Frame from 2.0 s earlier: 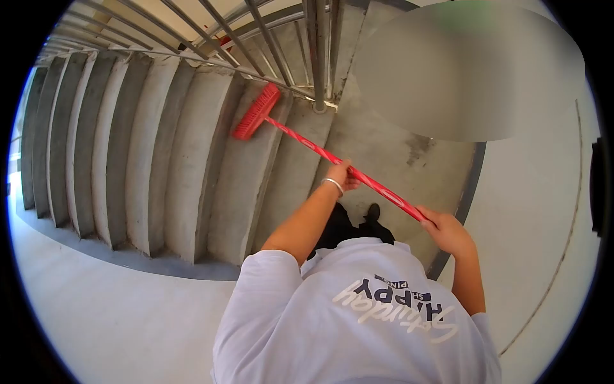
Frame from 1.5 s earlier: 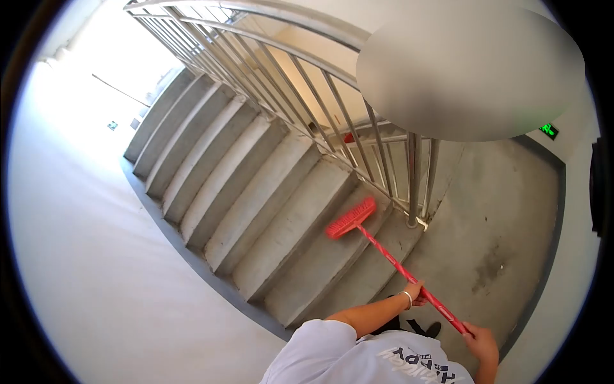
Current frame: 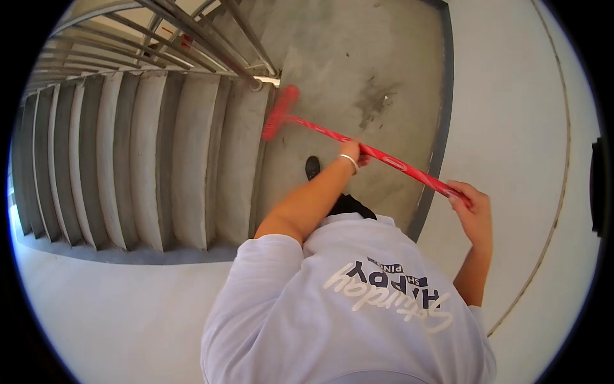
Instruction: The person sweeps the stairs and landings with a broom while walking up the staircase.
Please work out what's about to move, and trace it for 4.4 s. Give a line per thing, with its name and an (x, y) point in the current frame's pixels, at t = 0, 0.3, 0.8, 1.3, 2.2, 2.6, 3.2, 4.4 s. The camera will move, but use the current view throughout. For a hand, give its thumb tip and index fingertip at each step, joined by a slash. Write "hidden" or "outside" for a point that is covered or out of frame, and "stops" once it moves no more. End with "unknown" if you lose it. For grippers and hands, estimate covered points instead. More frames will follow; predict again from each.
red broom: (336, 136) (359, 126) (357, 110) (334, 137) (96, 145) (63, 153) (52, 156) hidden
left hand: (357, 137)/(365, 146) (374, 131)/(382, 143) (249, 227)/(246, 230) (281, 281)/(286, 285) (142, 272)/(146, 272) (128, 259)/(131, 260) (107, 287)/(112, 290) (55, 249)/(56, 249)
right hand: (452, 198)/(451, 184) (481, 195)/(482, 186) (402, 99)/(401, 98) (371, 171)/(370, 160) (149, 186)/(159, 179) (84, 152)/(84, 143) (63, 162)/(66, 160) unknown

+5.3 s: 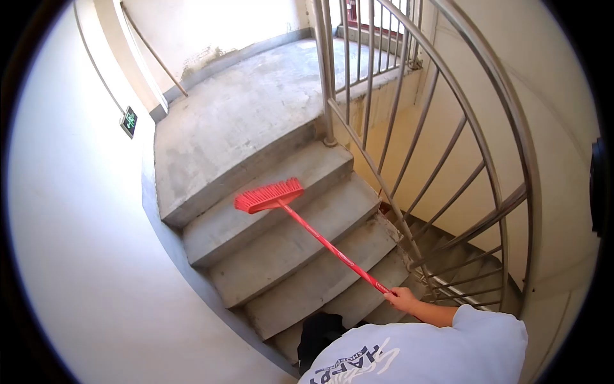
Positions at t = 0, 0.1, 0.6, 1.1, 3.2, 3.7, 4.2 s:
red broom: (324, 242) (319, 239) (311, 197) (290, 120) hidden hidden (267, 22)
left hand: (294, 371)/(295, 372) (270, 362)/(272, 363) (266, 328)/(263, 329) (236, 311)/(240, 314) unknown
right hand: (385, 295)/(387, 299) (381, 294)/(384, 299) (377, 273)/(382, 277) (340, 168)/(348, 174) unknown

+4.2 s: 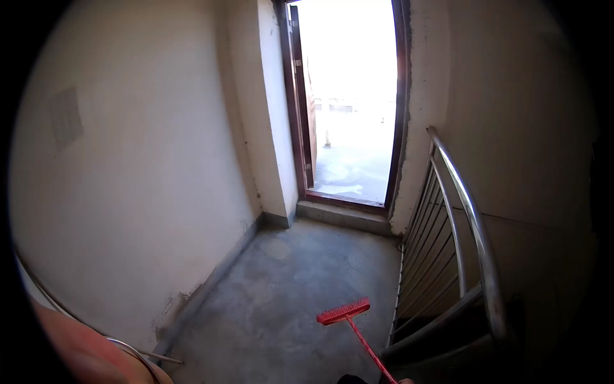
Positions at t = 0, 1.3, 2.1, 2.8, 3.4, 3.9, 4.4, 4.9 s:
red broom: (367, 348) (354, 228) (336, 160) (347, 144) (352, 149) (360, 148) (361, 151) (361, 163)
left hand: outside/(155, 349) (273, 264)/(272, 267) (341, 172)/(343, 172) (349, 164)/(350, 162) (352, 166)/(353, 165) (360, 163)/(362, 163) (358, 166)/(359, 166) (355, 171)/(357, 173)
right hand: outside (358, 243)/(358, 246) (345, 155)/(345, 162) (358, 132)/(358, 134) (362, 134)/(362, 135) (364, 131)/(365, 131) (363, 143)/(362, 144) (360, 148)/(358, 151)

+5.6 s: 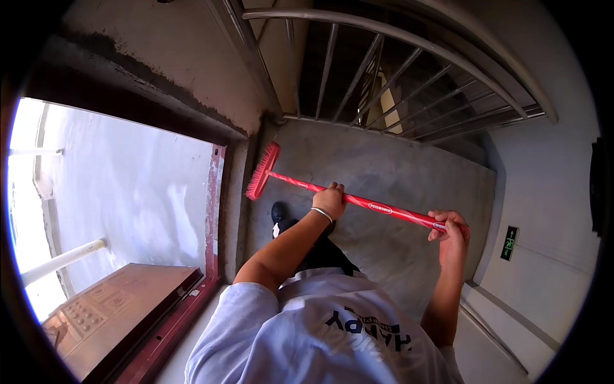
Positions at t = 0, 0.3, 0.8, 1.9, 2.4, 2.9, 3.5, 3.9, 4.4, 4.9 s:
red broom: (317, 189) (295, 143) (264, 84) (266, 95) (265, 92) (267, 116) (286, 119) (301, 123) (321, 131) (339, 140)
left hand: (344, 200)/(339, 193) (322, 149)/(317, 145) (289, 93)/(286, 92) (292, 109)/(289, 106) (294, 109)/(291, 105) (302, 132)/(298, 129) (314, 136)/(314, 133) (326, 144)/(326, 140) (344, 155)/(342, 150) (355, 159)/(354, 154)
right hand: (449, 222)/(439, 219) (410, 127)/(402, 127) (305, 31)/(306, 34) (320, 49)/(318, 48) (328, 50)/(325, 47) (346, 61)/(341, 59) (376, 98)/(373, 96) (393, 122)/(388, 119) (418, 150)/(414, 147) (432, 167)/(430, 162)

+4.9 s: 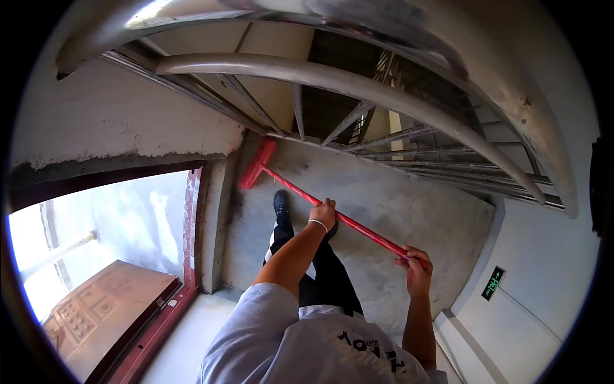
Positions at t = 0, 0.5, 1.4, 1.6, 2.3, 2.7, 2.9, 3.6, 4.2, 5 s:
red broom: (313, 200) (329, 206) (343, 215) (345, 230) (362, 232) (390, 254) (373, 249) (248, 165) (219, 158) (207, 156)
left hand: (332, 215)/(332, 207) (343, 218)/(342, 214) (351, 238)/(351, 232) (356, 256)/(358, 249) (368, 257)/(369, 251) (390, 284)/(392, 279) (386, 277)/(386, 272) (288, 165)/(285, 162) (266, 157)/(264, 155) (254, 145)/(253, 145)
right hand: (411, 260)/(411, 254) (413, 262)/(416, 257) (407, 295)/(410, 291) (416, 317)/(419, 312) (419, 320)/(421, 317) (431, 349)/(433, 346) (442, 339)/(442, 334) (333, 204)/(329, 199) (281, 163)/(281, 156) (243, 116)/(248, 115)

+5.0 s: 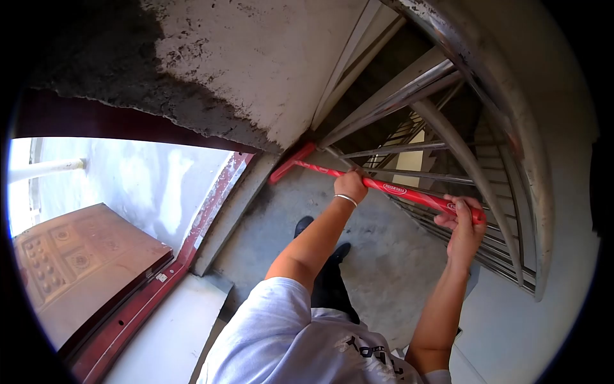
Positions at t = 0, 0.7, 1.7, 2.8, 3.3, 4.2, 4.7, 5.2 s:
red broom: (341, 175) (344, 191) (367, 190) (354, 229) (373, 283) (365, 310) (309, 275) (310, 298)
left hand: (368, 177)/(363, 175) (368, 198)/(361, 199) (378, 184)/(372, 183) (363, 240)/(360, 235) (372, 290)/(374, 284) (366, 344)/(370, 338) (312, 297)/(314, 291) (314, 314)/(317, 305)
right hand: (461, 199)/(456, 196) (447, 254)/(444, 249) (462, 219)/(459, 214) (421, 303)/(421, 299) (415, 349)/(416, 343) outside/(383, 379) (318, 347)/(327, 334) (329, 357)/(334, 346)

